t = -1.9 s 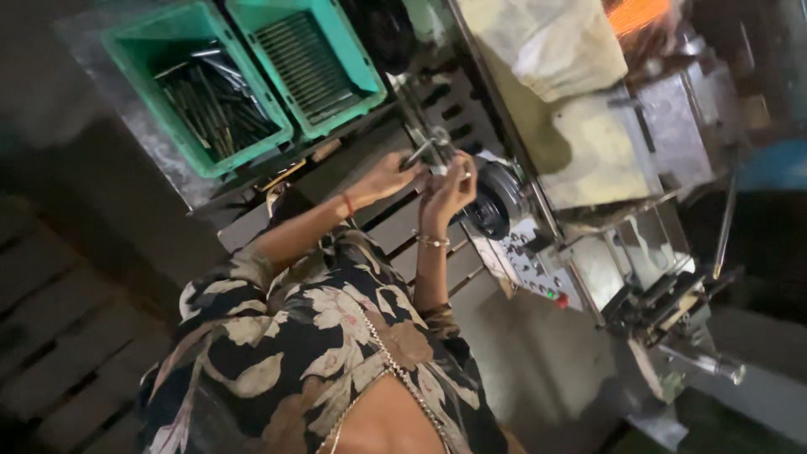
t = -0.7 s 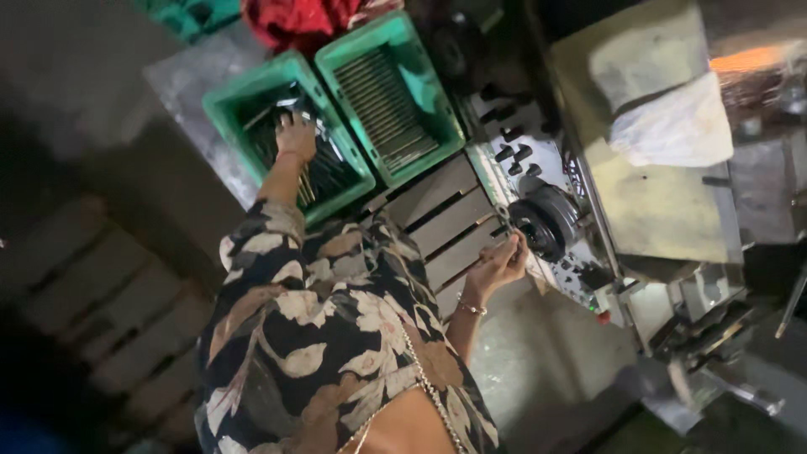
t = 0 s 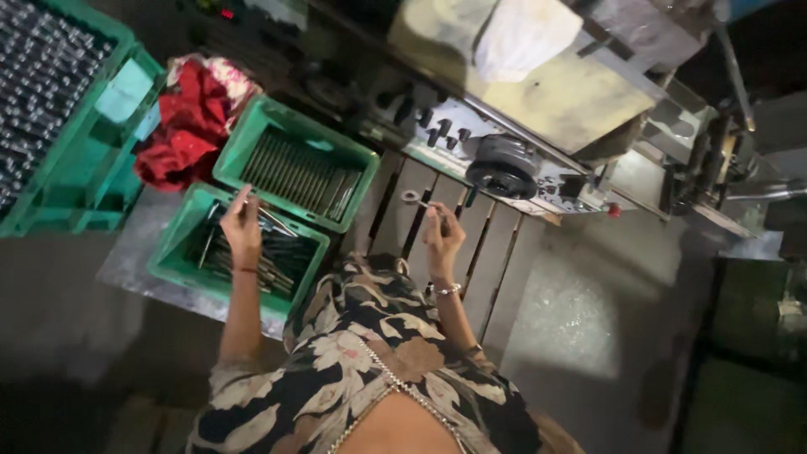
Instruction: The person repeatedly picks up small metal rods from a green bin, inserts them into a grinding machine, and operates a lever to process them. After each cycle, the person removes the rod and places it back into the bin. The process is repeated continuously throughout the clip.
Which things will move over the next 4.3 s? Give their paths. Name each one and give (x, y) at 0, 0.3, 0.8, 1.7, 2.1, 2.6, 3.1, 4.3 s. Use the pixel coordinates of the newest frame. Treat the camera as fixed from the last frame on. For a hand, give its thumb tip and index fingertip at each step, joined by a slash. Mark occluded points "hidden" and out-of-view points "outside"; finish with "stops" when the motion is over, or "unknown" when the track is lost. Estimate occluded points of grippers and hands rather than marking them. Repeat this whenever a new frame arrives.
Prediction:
metal rod: (245, 209) (387, 199) (499, 224) (563, 225) (579, 211) (574, 164) (524, 125) outside
ring-shaped metal clamp with screw: (414, 198) (435, 186) (507, 223) (558, 224) (572, 210) (580, 166) (533, 129) hidden
small metal tightening key: hidden hidden hidden (570, 247) (580, 238) (606, 204) (548, 159) hidden
long metal tailstock lever: (736, 78) (736, 78) (736, 78) (736, 78) (736, 78) (736, 78) (736, 78) (712, 88)
left hand: (255, 194)/(242, 175) (385, 181)/(391, 167) (512, 237)/(515, 214) (585, 240)/(573, 232) (601, 224)/(588, 220) (595, 176)/(583, 176) (545, 129)/(539, 131) outside
right hand: (433, 212)/(431, 205) (455, 203)/(451, 196) (528, 228)/(510, 227) (568, 247)/(567, 237) (577, 239)/(565, 233) (593, 206)/(577, 211) (538, 156)/(545, 172) (770, 87)/(759, 107)

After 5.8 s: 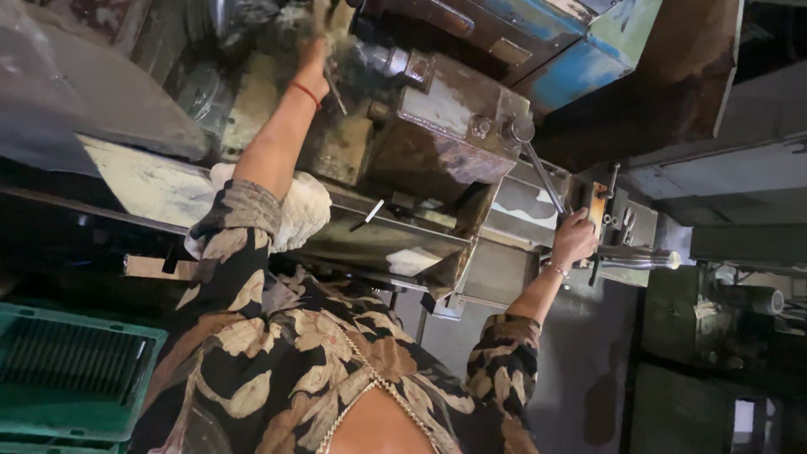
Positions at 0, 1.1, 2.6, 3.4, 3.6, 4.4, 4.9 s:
metal rod: (333, 87) (352, 33) hidden hidden hidden hidden hidden
metal rod: hidden (344, 36) (323, 40) (32, 281) outside (291, 345) (223, 416)
ring-shaped metal clamp with screw: hidden (312, 2) hidden (33, 273) outside (298, 330) (241, 379)
left hand: (328, 15)/(331, 17) (356, 1)/outside outside (70, 264)/(67, 269) (8, 297)/outside (324, 321)/(303, 334) (269, 376)/(228, 389)
right hand: (586, 204)/(579, 221) (588, 199)/(578, 220) (483, 303)/(470, 303) (447, 305)/(441, 300) (448, 310)/(442, 304) (352, 323)/(337, 323) (281, 346)/(267, 348)

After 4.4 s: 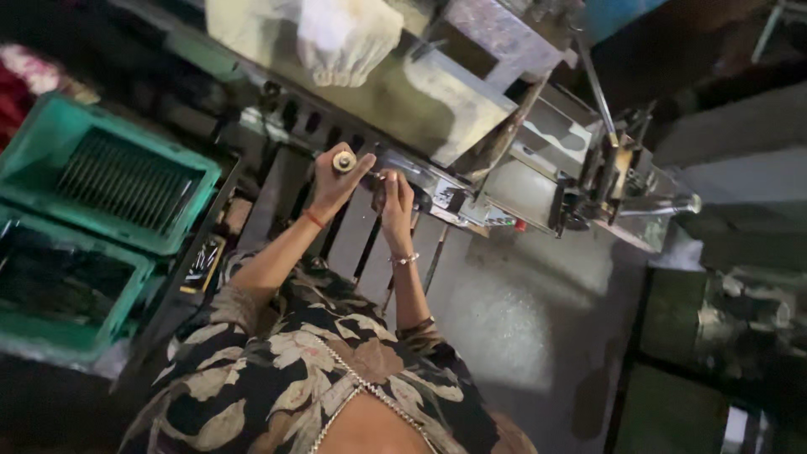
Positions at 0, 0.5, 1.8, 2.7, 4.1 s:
metal rod: (343, 161) (285, 188) (180, 199) (179, 211) (179, 211)
metal rod: hidden hidden hidden (68, 283) (257, 227)
ring-shaped metal clamp with screw: (347, 163) (294, 185) (291, 191) (246, 207) (271, 222)
left hand: (372, 156)/(350, 170) (322, 179)/(284, 184) (199, 187)/(195, 185) (76, 253)/(86, 244) (267, 240)/(264, 215)
right hand: (394, 173)/(379, 175) (334, 163)/(318, 170) (313, 204)/(316, 200) (271, 214)/(268, 210) (307, 205)/(297, 224)

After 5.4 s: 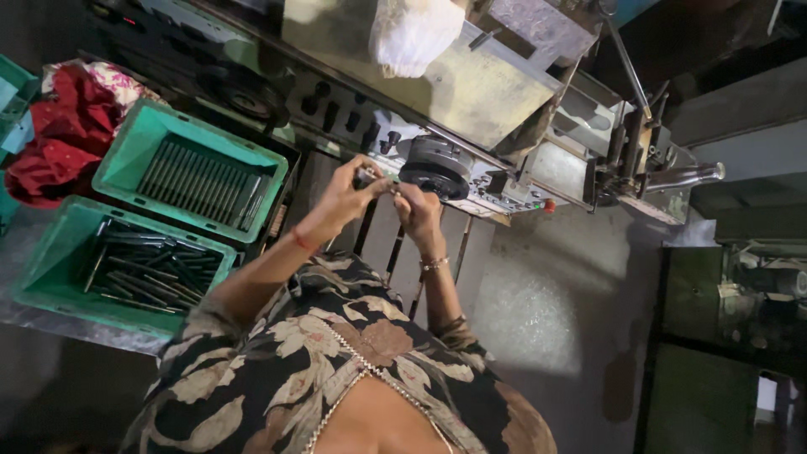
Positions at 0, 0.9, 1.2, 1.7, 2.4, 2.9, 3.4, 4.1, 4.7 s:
metal rod: (363, 178) (427, 180) (452, 182) (349, 164) (322, 114) (418, 5) outside outside outside
ring-shaped metal clamp with screw: (369, 177) (435, 179) (459, 182) (328, 116) (294, 64) hidden hidden hidden outside
long metal tailstock lever: (628, 66) (628, 66) (628, 66) (628, 66) (628, 66) (621, 56) (613, 72) (609, 81) (614, 74)
left hand: (388, 182)/(380, 180) (453, 188)/(442, 190) (474, 194)/(465, 191) (329, 120)/(330, 146) (315, 64)/(309, 71) outside outside outside outside
right hand: (394, 196)/(396, 188) (450, 215)/(454, 230) (466, 228)/(474, 238) (456, 199)/(458, 214) (491, 113)/(490, 125) (655, 60)/(650, 78) (648, 88)/(642, 108) (643, 106)/(632, 127) (656, 95)/(645, 112)

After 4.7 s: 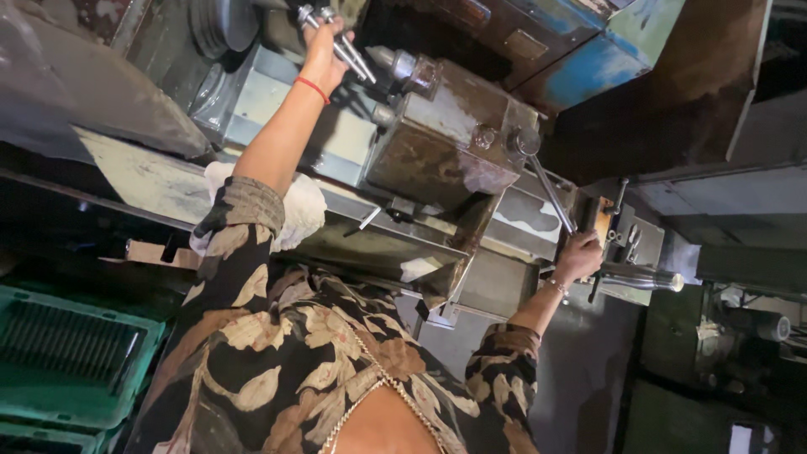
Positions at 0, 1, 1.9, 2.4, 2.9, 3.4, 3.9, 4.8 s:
metal rod: (338, 48) (296, 30) (328, 59) (94, 302) outside outside outside outside
metal rod: (351, 52) (330, 33) (335, 37) (335, 37) hidden hidden hidden hidden
ring-shaped metal clamp with screw: (308, 15) (278, 19) (288, 20) (252, 136) (101, 282) (276, 288) (291, 348) (125, 348)
ring-shaped metal clamp with screw: (328, 15) (298, 12) (277, 11) hidden hidden hidden hidden hidden
long metal tailstock lever: (551, 193) (548, 199) (553, 213) stops
left hand: (346, 1)/outside outside outside (279, 153)/(265, 172) (120, 283)/(83, 289) (303, 283)/(290, 297) (318, 353)/(280, 358) (158, 345)/(169, 347)
right hand: (597, 223)/(589, 233) (581, 239)/(573, 245) (530, 283)/(509, 291) (445, 324)/(442, 316) (426, 312)/(418, 316) (329, 300)/(320, 312) (331, 329)/(321, 338) (165, 354)/(166, 339)

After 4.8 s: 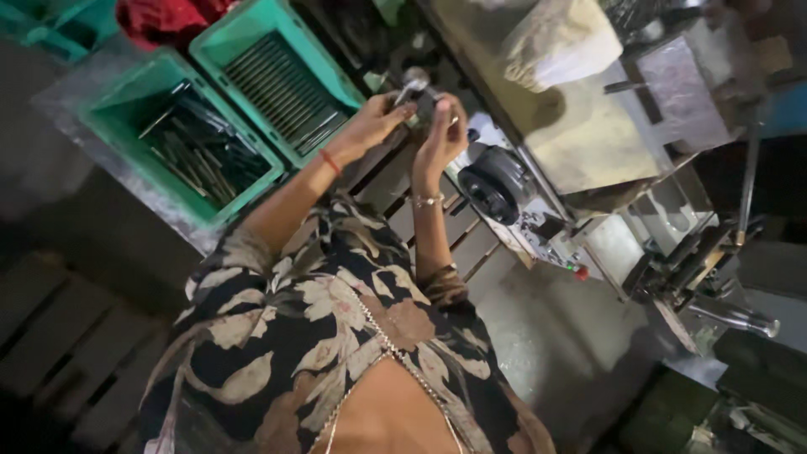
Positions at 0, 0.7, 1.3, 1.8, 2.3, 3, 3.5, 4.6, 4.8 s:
metal rod: (402, 96) (250, 79) (235, 96) stops
metal rod: hidden hidden hidden (202, 167) (316, 135) (391, 143) (383, 118) (443, 166) (465, 184)
ring-shaped metal clamp with screw: (420, 82) (453, 171) (415, 176) (409, 176) (398, 141) (408, 145) (394, 125) (447, 171) (469, 189)
small metal tightening key: hidden hidden hidden hidden hidden hidden hidden (454, 240) (475, 260)
left hand: (413, 107)/(408, 118) (345, 133)/(343, 125) (218, 196)/(233, 186) (222, 162)/(222, 159) (316, 101)/(336, 100) (407, 162)/(413, 137) (410, 137)/(401, 127) (458, 196)/(453, 189) (484, 211)/(474, 202)
right hand: (448, 102)/(445, 95) (469, 194)/(467, 188) (427, 197)/(427, 192) (422, 197)/(422, 192) (416, 167)/(415, 161) (430, 179)/(421, 172) (422, 161)/(411, 166) (436, 231)/(421, 228) (452, 251)/(445, 254)

